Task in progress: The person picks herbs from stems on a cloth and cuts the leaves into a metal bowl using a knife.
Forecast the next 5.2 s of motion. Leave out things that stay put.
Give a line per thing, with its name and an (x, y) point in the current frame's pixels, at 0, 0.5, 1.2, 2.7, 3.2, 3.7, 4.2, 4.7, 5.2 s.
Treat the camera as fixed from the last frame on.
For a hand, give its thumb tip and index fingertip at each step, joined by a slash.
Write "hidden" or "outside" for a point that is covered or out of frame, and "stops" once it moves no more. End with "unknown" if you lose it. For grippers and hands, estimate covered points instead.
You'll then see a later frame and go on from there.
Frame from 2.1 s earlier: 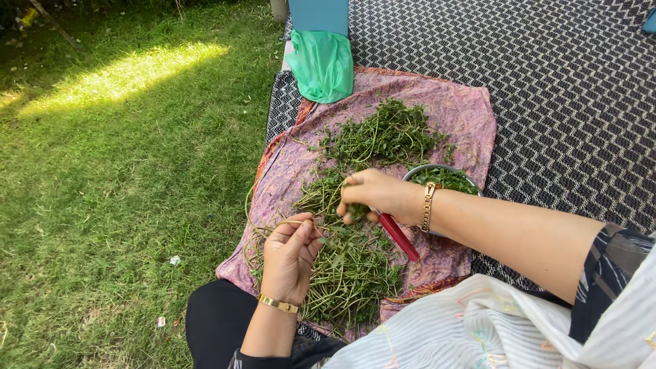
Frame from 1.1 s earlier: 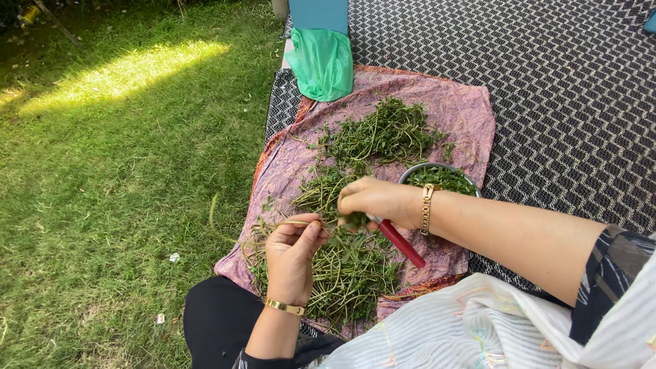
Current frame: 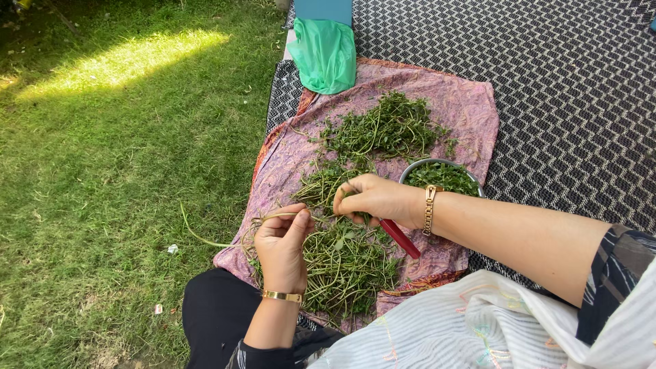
red-handled knife: (383, 220) (363, 203) (384, 216) (466, 195) (480, 187) (463, 201) (494, 199) (439, 219) (390, 263)
long curved herb stem: (261, 221) (253, 227) (258, 223) (325, 256) hidden hidden hidden hidden hidden
left hand: (303, 212)/(300, 205) (303, 213)/(297, 209) (305, 216)/(302, 211) (357, 276)/(356, 273) (357, 287)/(356, 286) (359, 294)/(358, 293) (360, 291)/(359, 288) (347, 252)/(348, 252) (329, 201)/(327, 200)
right hand: (338, 211)/(337, 214) (340, 229)/(344, 223) (344, 198)/(345, 201) (447, 196)/(445, 194) (465, 191)/(469, 192) (449, 205)/(455, 207) (468, 193)/(471, 199) (405, 210)/(407, 215) (366, 263)/(364, 260)

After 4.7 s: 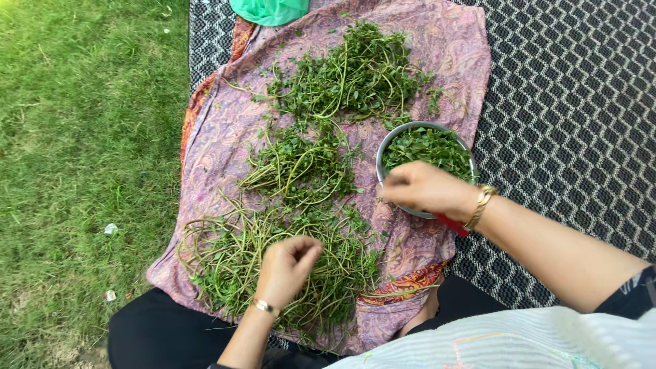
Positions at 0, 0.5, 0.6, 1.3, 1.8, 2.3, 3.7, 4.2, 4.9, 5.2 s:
red-handled knife: (425, 206) (370, 263) (368, 256) (348, 220) (382, 193) (360, 211) (367, 242) (365, 228) (362, 230) (405, 176)
branched leafy herb stem: hidden (297, 168) (295, 169) (324, 183) (331, 194) (330, 196) (313, 200) (337, 208) (325, 201) (317, 197)
left hand: (319, 252)/(321, 249) (292, 182)/(289, 179) (291, 180)/(287, 176) (326, 228)/(322, 221) (326, 228)/(325, 223) (322, 227)/(326, 223) (315, 225)/(317, 221) (334, 242)/(333, 234) (327, 239)/(327, 232) (323, 234)/(323, 228)
right hand: (385, 196)/(387, 200) (342, 267)/(340, 260) (339, 259)/(341, 257) (334, 223)/(325, 211) (354, 183)/(352, 181) (334, 219)/(339, 211) (341, 238)/(339, 230) (353, 233)/(357, 226) (343, 234)/(344, 224) (388, 176)/(393, 176)

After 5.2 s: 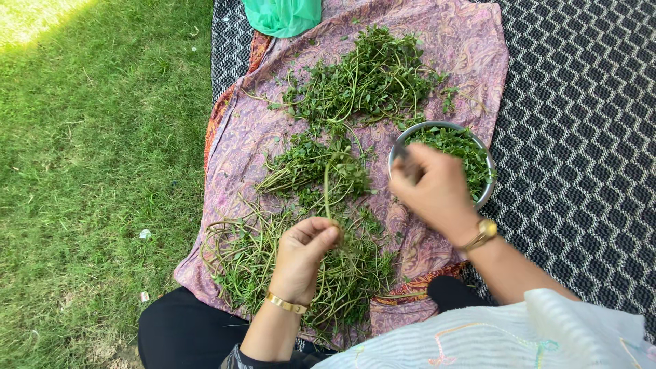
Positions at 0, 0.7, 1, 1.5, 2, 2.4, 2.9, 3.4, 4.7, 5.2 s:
red-handled knife: (412, 172) (363, 225) (375, 205) (377, 217) (396, 220) (380, 221) (379, 227) (391, 257) (381, 246) (381, 240)
branched leafy herb stem: (327, 197) (319, 208) (311, 208) (316, 214) (312, 215) (312, 213) (320, 220) (290, 211) (298, 224) (279, 222)
left hand: (333, 232)/(333, 226) (319, 224)/(317, 198) (319, 220)/(314, 193) (334, 227)/(326, 209) (308, 218)/(306, 213) (310, 221)/(311, 217) (330, 225)/(330, 217) (292, 213)/(290, 206) (320, 224)/(325, 214) (302, 218)/(302, 208)
right hand: (395, 173)/(400, 173) (339, 235)/(346, 218) (354, 221)/(359, 219) (351, 229)/(346, 220) (370, 209)/(363, 209) (352, 224)/(348, 223) (349, 228)/(350, 232) (353, 242)/(346, 248) (350, 233)/(346, 238) (355, 238)/(347, 235)

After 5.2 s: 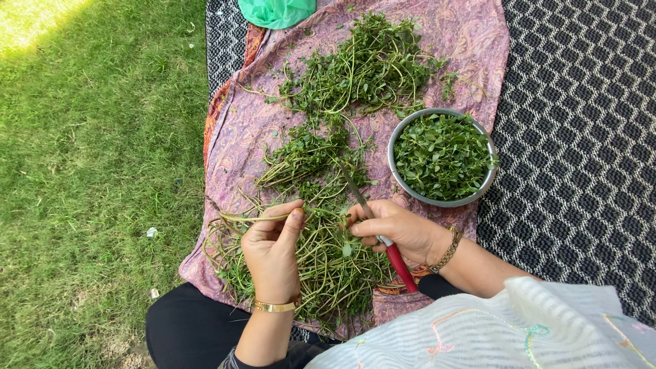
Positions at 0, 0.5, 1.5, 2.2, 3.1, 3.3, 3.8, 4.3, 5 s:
red-handled knife: (379, 232) (390, 215) (390, 212) (356, 228) (361, 220) (359, 218) (384, 219) (357, 235) (376, 220)
branched leafy herb stem: (275, 217) (271, 219) (285, 225) (298, 225) (337, 216) (334, 222) (304, 217) (305, 212) (305, 220)
left hand: (298, 212)/(298, 202) (301, 214)/(301, 206) (313, 236)/(311, 227) (300, 271)/(309, 275) (328, 244)/(334, 250) (324, 241)/(333, 251) (308, 230)/(318, 231) (307, 229)/(316, 231) (318, 232)/(314, 218)
right hand: (353, 231)/(345, 228) (365, 207)/(368, 209) (378, 190)/(377, 191) (326, 242)/(323, 247) (334, 233)/(324, 228) (336, 235)/(330, 232) (356, 217)/(349, 216) (337, 259)/(339, 256) (358, 201)/(354, 206)

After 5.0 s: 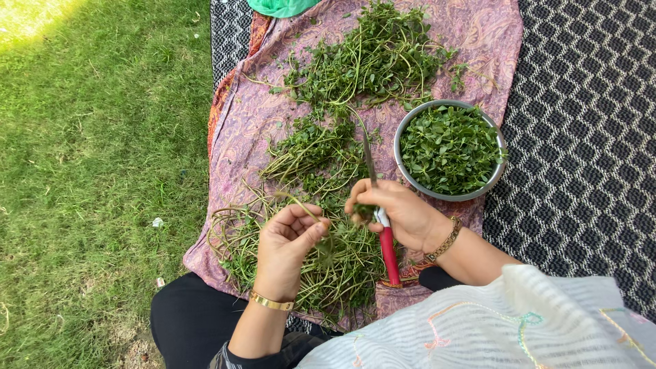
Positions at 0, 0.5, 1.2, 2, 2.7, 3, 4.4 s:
red-handled knife: (381, 213) (362, 221) (367, 214) (359, 228) (379, 213) (374, 218) (486, 128)
branched leafy herb stem: (310, 213) (308, 212) (315, 222) (303, 215) (301, 216) (306, 217) (292, 214)
left hand: (323, 225)/(319, 211) (321, 222)/(318, 210) (332, 233)/(332, 223) (314, 223)/(313, 213) (317, 225)/(313, 213) (319, 226)/(313, 215) (312, 249)/(313, 243)
right hand: (363, 194)/(359, 199) (343, 240)/(344, 239) (344, 228)/(347, 229) (351, 235)/(344, 227) (352, 216)/(347, 218) (346, 236)/(342, 232) (461, 141)/(477, 121)

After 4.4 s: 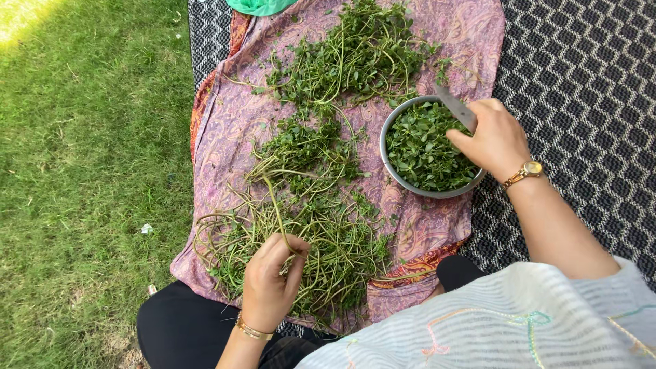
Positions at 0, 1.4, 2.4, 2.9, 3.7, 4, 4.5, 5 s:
red-handled knife: (474, 125) (391, 190) (362, 213) (392, 223) (378, 202) (379, 206) (372, 218) (385, 217)
thin leafy herb sprig: hidden (295, 164) (327, 200) (335, 215) (337, 220) (343, 226) (337, 227) (337, 228)
left hand: (301, 255)/(302, 249) (291, 171)/(292, 168) (327, 222)/(329, 220) (335, 239)/(340, 239) (346, 251)/(348, 236) (337, 227)/(344, 233) (330, 223)/(336, 233) (329, 238)/(332, 255)
right hand: (449, 138)/(464, 118) (368, 181)/(365, 179) (338, 227)/(344, 223) (367, 215)/(362, 217) (357, 214)/(359, 209) (355, 220)/(356, 218) (347, 232)/(349, 232) (367, 204)/(364, 208)

